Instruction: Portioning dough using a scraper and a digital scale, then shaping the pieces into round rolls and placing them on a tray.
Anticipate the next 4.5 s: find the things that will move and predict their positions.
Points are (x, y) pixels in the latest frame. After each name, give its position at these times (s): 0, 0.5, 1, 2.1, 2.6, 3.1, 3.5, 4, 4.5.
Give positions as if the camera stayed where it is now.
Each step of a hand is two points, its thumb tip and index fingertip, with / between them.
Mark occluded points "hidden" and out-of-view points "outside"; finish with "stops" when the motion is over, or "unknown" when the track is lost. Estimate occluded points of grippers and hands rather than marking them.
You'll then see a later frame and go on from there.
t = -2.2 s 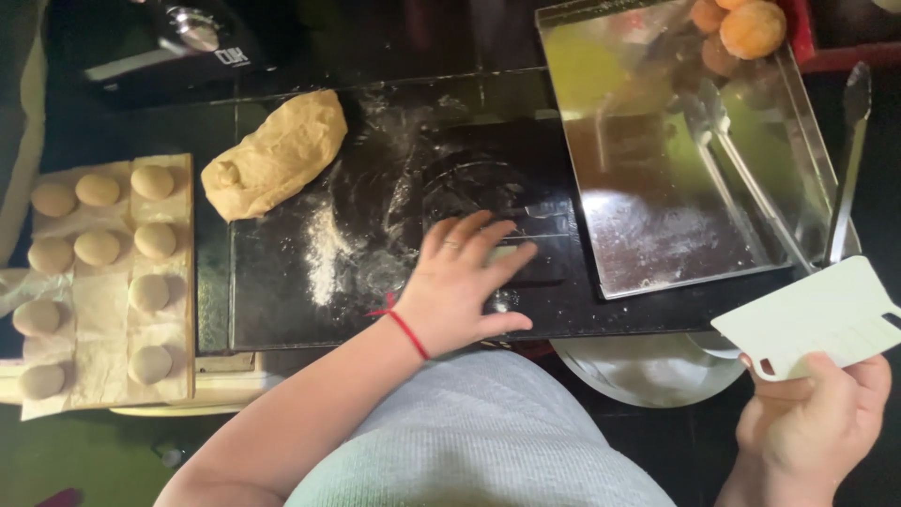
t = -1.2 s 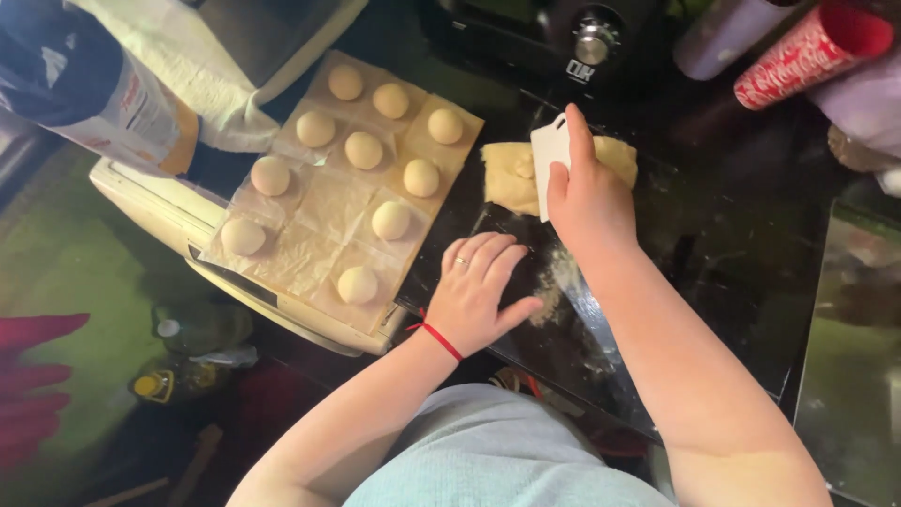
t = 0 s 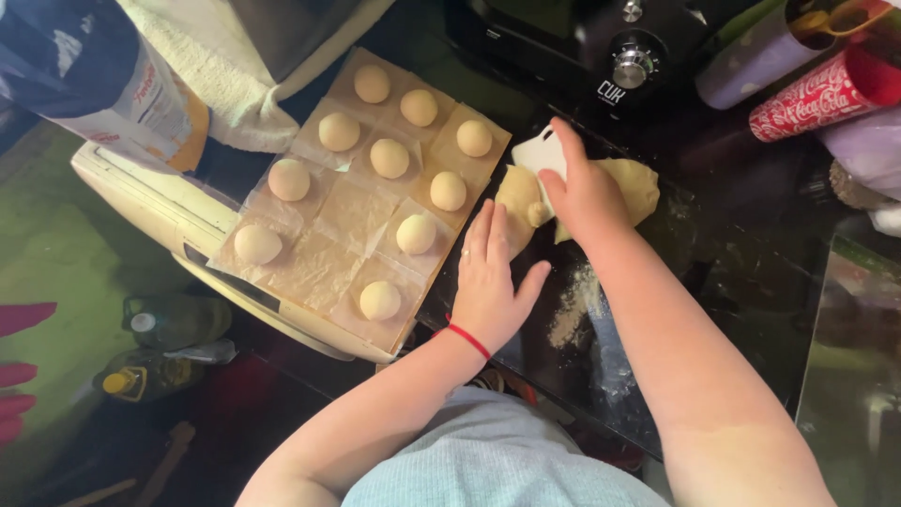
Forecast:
white plastic dough scraper: (542, 158) (654, 307) (810, 491) hidden hidden outside outside (702, 395) (649, 291)
smooth rounded dough piece: (518, 206) (525, 273) (584, 316) (650, 317) (636, 313) (636, 313) (636, 313) (636, 313) (616, 309)
left hand: (544, 266)/(502, 207) (529, 288)/(526, 259) (583, 326)/(604, 315) (672, 396)/(671, 314) (569, 288)/(533, 213) (580, 264)/(556, 204) (548, 195)/(552, 155) (553, 273)/(548, 276) (606, 292)/(589, 284)
right hand: (544, 177)/(558, 121) (659, 312)/(699, 264) (824, 505)/outside unknown

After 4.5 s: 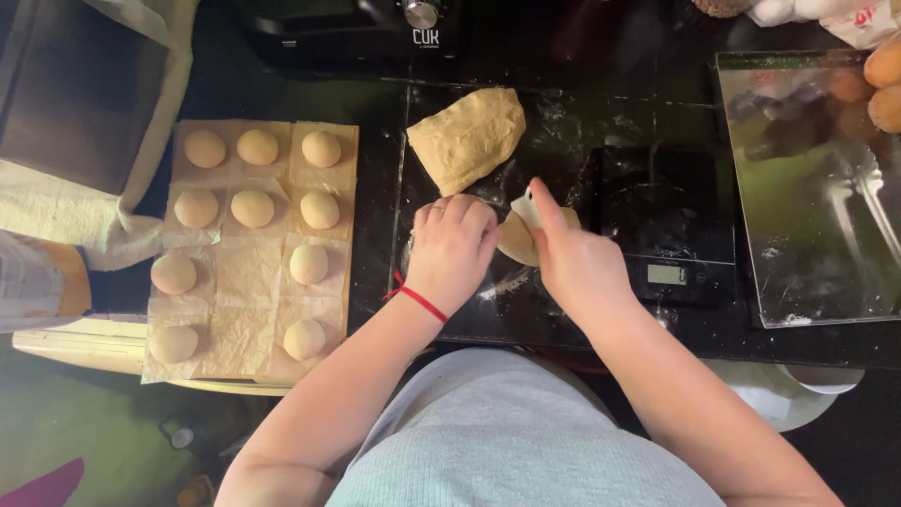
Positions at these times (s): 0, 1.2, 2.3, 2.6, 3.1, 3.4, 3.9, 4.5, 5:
white plastic dough scraper: (527, 211) (897, 369) (876, 320) (796, 243) (676, 213) (596, 219) (563, 231) (810, 340) (840, 358)
smooth rounded dough piece: (518, 239) hidden (590, 238) (573, 232) (538, 237) (538, 237) (536, 242) (521, 240) (521, 240)
angular dough piece: hidden (639, 221) (671, 199) (671, 199) (671, 199) (671, 199) (671, 199) (671, 199) (569, 175)
left hand: (501, 229)/(484, 228) (645, 226)/(634, 200) (577, 258)/(571, 253) (610, 237)/(606, 220) (551, 198)/(547, 179) (565, 247)/(526, 205) (535, 242)/(524, 228) (679, 211)/(649, 164) (557, 166)/(554, 150)
right hand: (540, 238)/(535, 181) outside (890, 330)/outside (800, 248)/(851, 193) (664, 223)/(677, 161) (604, 226)/(604, 166) (574, 246)/(572, 190) (823, 353)/(886, 319) (852, 372)/outside

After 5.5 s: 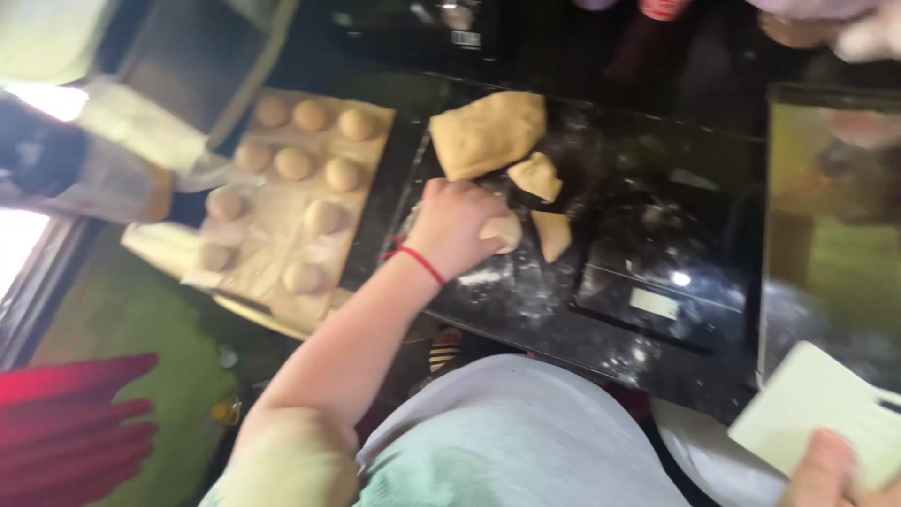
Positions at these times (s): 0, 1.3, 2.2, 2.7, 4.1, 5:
white plastic dough scraper: (819, 420) (792, 289) (662, 216) (737, 295) (697, 237) (680, 282)
smooth rounded dough piece: (500, 232) (676, 228) (642, 231) (676, 235) stops
left hand: (499, 239)/(503, 228) (630, 246)/(629, 223) (642, 245)/(635, 228) (545, 203)/(548, 205) (635, 256)/(636, 230) (608, 214)/(603, 212)
right hand: (831, 431)/(883, 426) (806, 300)/(864, 245) (677, 237)/(682, 176) (744, 304)/(792, 253) (707, 248)/(729, 186) (683, 289)/(713, 233)

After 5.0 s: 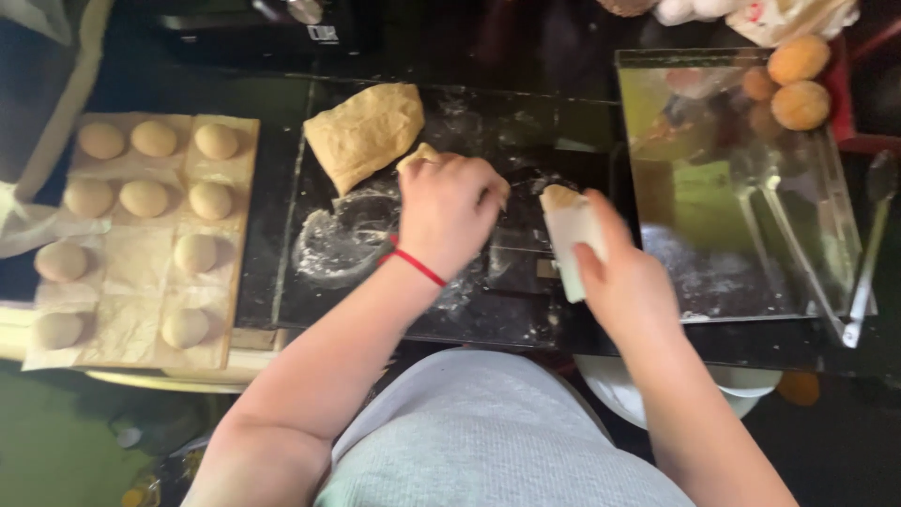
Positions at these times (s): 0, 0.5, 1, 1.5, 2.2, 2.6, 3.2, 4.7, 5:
white plastic dough scraper: (574, 246) (721, 353) (775, 420) (763, 396) (765, 391) (773, 405) (743, 352) (644, 292) (644, 292)
smooth rounded dough piece: (560, 200) (560, 200) (568, 212) (451, 184) (414, 204) (394, 215) (394, 215) (339, 214) (341, 239)
small lumpy dough piece: (455, 219) (460, 220) (453, 222) (453, 222) (460, 216) (578, 206) (563, 200) stops
left hand: (499, 195)/(494, 193) (460, 212)/(448, 235) (575, 238)/(566, 180) (447, 179)/(439, 154) (452, 212)/(462, 211) (578, 202)/(573, 206) (464, 223)/(476, 223) (305, 335)/(309, 326) (329, 267)/(314, 227)
right hand: (578, 253)/(592, 196) (731, 367)/(786, 329) (782, 433)/(865, 412) (772, 405)/(843, 380) (772, 401)/(844, 376) (778, 414)/(854, 390) (753, 364)/(809, 328) (369, 223)/(359, 205) (382, 219)/(372, 208)

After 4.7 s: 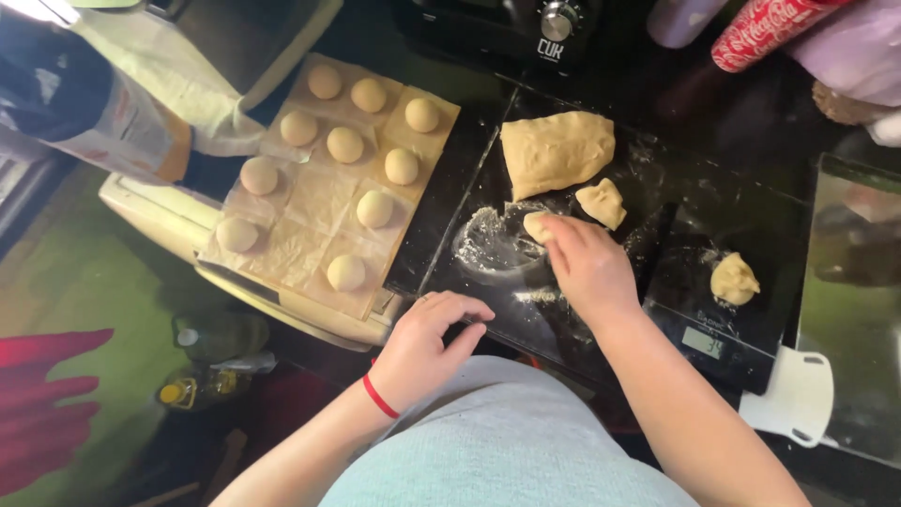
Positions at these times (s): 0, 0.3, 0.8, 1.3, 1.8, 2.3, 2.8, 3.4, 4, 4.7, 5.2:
smooth rounded dough piece: (539, 225) (538, 250) (549, 258) (548, 261) (557, 261) (599, 254) (579, 251) (570, 258) (583, 249) (570, 261) (560, 273)
left hand: (482, 326)/(489, 320) (521, 272)/(504, 228) (553, 249)/(550, 233) (571, 274)/(576, 252) (573, 266)/(585, 256) (581, 253)/(553, 238) (574, 245)/(590, 237) (565, 243)/(584, 234) (590, 265)/(585, 242) (570, 249)/(581, 254) (557, 245)/(567, 261)
right hand: (545, 240)/(543, 221) (568, 241)/(558, 228) (557, 284)/(574, 258) (556, 287)/(581, 271) (567, 283)/(594, 270) (610, 267)/(618, 247) (556, 294)/(601, 254) (564, 284)/(573, 251) (585, 273)/(591, 261) (566, 286)/(593, 259) (564, 291)/(588, 270)

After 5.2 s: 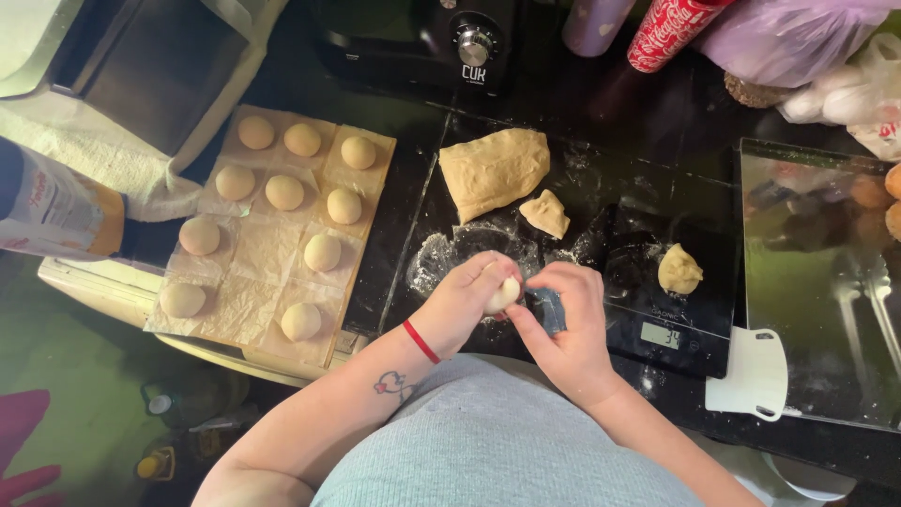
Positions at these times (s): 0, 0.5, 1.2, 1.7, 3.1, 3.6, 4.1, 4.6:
smooth rounded dough piece: (503, 293) (491, 291) (504, 315) (544, 308) (507, 291) (494, 283) (489, 282) (486, 290)
left hand: (504, 261)/(516, 276) (494, 254)/(516, 289) (531, 299)/(550, 282) (433, 320)/(448, 248) (362, 365)/(380, 330) (365, 355)/(382, 330) (373, 341)/(388, 324) (412, 296)/(420, 283)
right hand: (513, 308)/(532, 285) (521, 308)/(541, 279) (527, 303)/(495, 313) (543, 324)/(560, 289) (507, 285)/(513, 254) (487, 285)/(493, 255) (486, 287)/(486, 264) (484, 308)/(476, 287)

